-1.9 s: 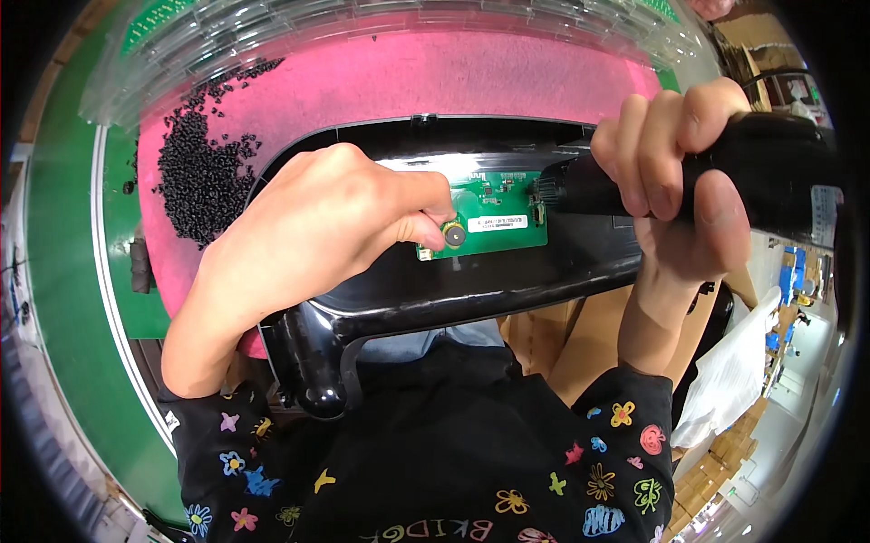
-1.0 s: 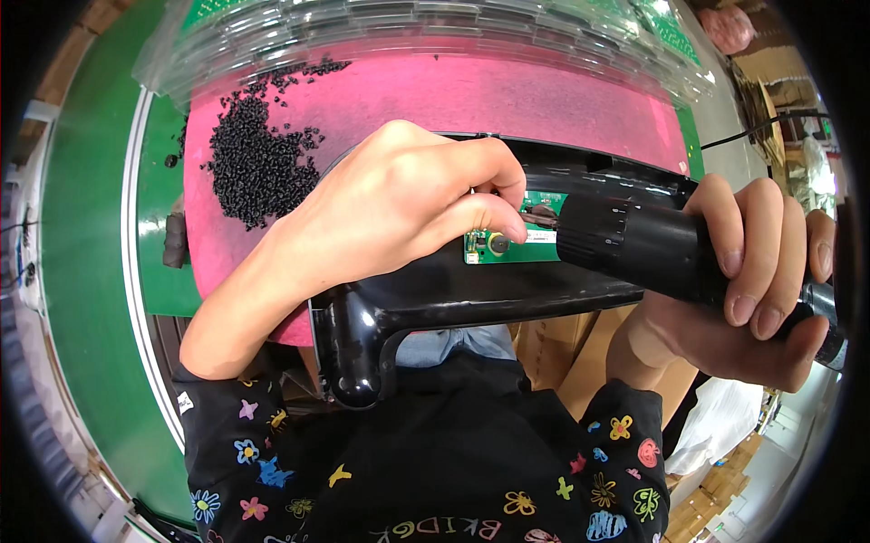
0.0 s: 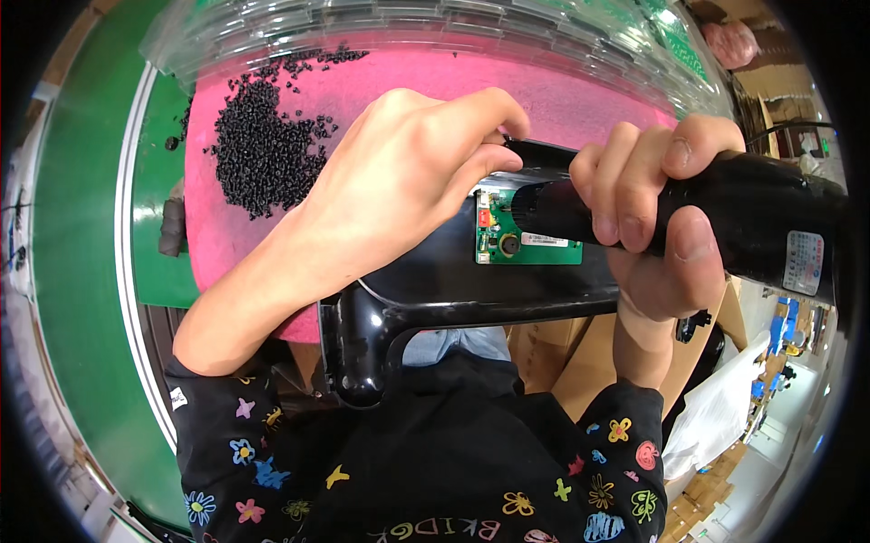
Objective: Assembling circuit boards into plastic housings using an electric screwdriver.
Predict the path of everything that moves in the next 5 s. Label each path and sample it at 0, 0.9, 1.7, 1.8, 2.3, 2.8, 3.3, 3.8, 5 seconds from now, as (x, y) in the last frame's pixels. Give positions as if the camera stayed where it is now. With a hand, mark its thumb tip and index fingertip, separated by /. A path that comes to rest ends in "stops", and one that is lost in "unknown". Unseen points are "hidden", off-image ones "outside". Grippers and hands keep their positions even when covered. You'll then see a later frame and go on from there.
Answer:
black electric screwdriver: (687, 217) (703, 239) (712, 270) (709, 269) (705, 276) (727, 300) (723, 282) (720, 274) (712, 306)
left hand: (502, 153)/(508, 134) (504, 213)/(492, 191) (515, 234)/(515, 221) (518, 231)/(519, 213) (517, 232)/(520, 217) (508, 199)/(511, 186) (495, 206)/(491, 202) (506, 219)/(511, 205) (523, 249)/(535, 230)
right hand: (693, 227)/(679, 141) (801, 311)/(789, 205) (808, 363)/(821, 274) (805, 363)/(815, 273) (791, 343)/(796, 274) (775, 349)/(783, 274) (742, 301)/(743, 243) (726, 313)/(725, 236) (789, 413)/(812, 333)

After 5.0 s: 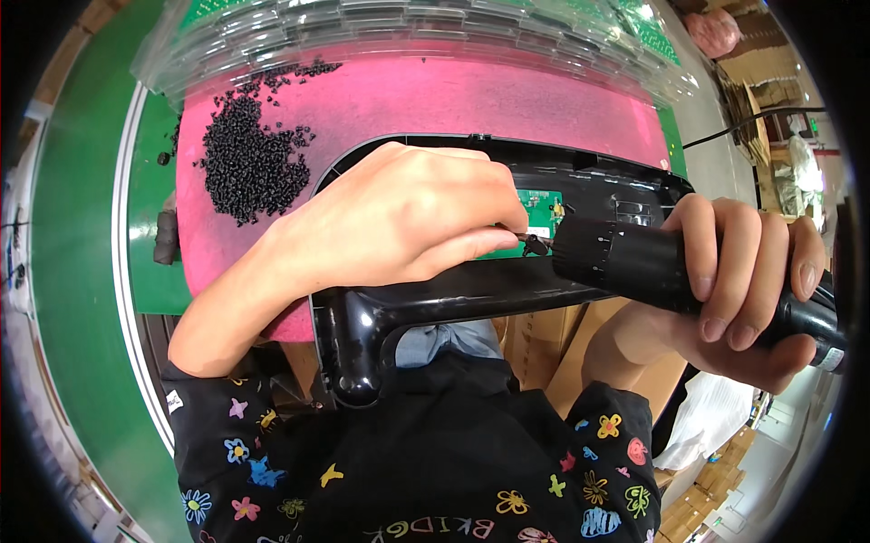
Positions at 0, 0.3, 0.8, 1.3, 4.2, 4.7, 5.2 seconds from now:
black electric screwdriver: (687, 274) (674, 263) (657, 265) (639, 257) (659, 126) stops
black plastic housing: (489, 285) (489, 285) (474, 277) (442, 263) hidden hidden hidden
black plastic housing: hidden hidden hidden hidden (703, 349) (638, 269) (577, 225)
left hand: (493, 238)/(503, 218) (480, 203)/(497, 191) (485, 185)/(497, 166) (471, 156)/(479, 131) (65, 110)/(55, 87) (464, 192)/(469, 141) (434, 131)/(431, 105)
right hand: (787, 378)/(802, 290) (737, 331)/(724, 231) (646, 377)/(636, 250) (610, 398)/(578, 288) (689, 377)/(692, 379) (580, 330)/(612, 300) unknown

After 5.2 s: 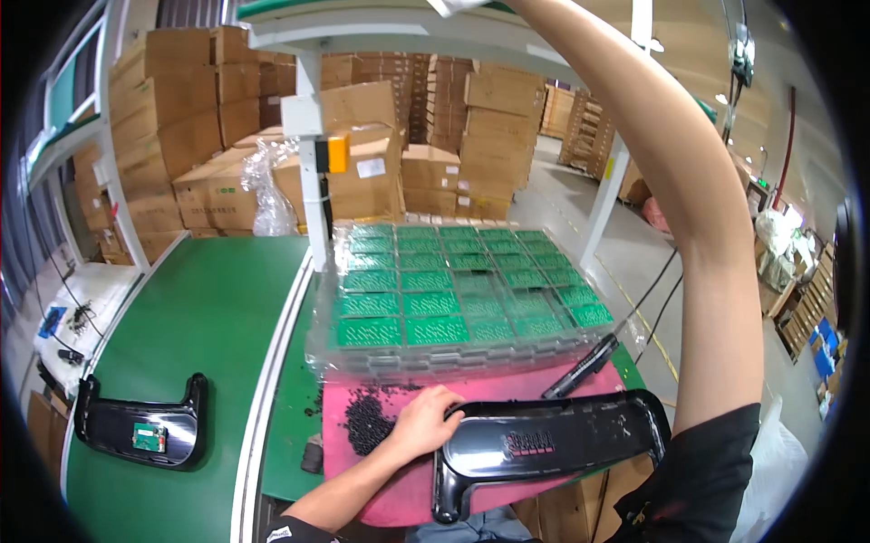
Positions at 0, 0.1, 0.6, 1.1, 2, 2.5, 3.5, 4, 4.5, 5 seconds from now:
black plastic housing: (537, 443) (541, 446) (541, 443) (541, 444) (546, 447) (532, 443) (507, 466) stops
green circuit board: hidden hidden hidden hidden hidden hidden (478, 319) (537, 423) (519, 463) (515, 447)
left hand: (461, 414)/(459, 401) (467, 419)/(464, 404) (465, 415)/(464, 402) (465, 417)/(464, 402) (470, 418)/(470, 403) (465, 417)/(464, 402) (473, 413)/(444, 361) (500, 438)/(516, 389) (485, 485)/(495, 444) (484, 471)/(489, 432)
right hand: outside outside outside outside outside (471, 231)/(453, 206) (477, 336)/(495, 270) (574, 408)/(573, 403) (559, 489)/(555, 452) (551, 463)/(546, 428)

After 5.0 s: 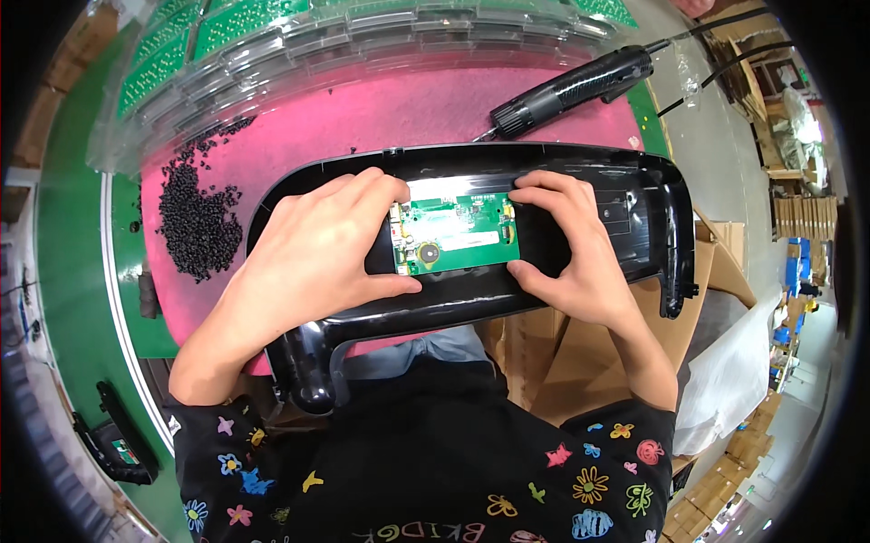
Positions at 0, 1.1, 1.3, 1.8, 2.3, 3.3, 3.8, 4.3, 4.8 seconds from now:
black electric screwdriver: (571, 92) (571, 92) (571, 92) (583, 75) (588, 90) (620, 294) (608, 311) (604, 320) (673, 216)
small black screw: hidden hidden hidden hidden (324, 164) (388, 224) (398, 239) (406, 243) hidden
left hand: (400, 277)/(401, 202) (404, 272)/(394, 201) (319, 153)/(297, 132) (237, 177)/(238, 165) (308, 179)/(316, 161) (370, 245)/(379, 207) (373, 262)/(381, 233) (380, 265)/(398, 237) (400, 257)/(394, 239)
right hand: (525, 264)/(521, 197) (531, 261)/(529, 175) (603, 170)/(633, 102) (607, 25)/(618, 23) (646, 41)/(616, 1) unknown

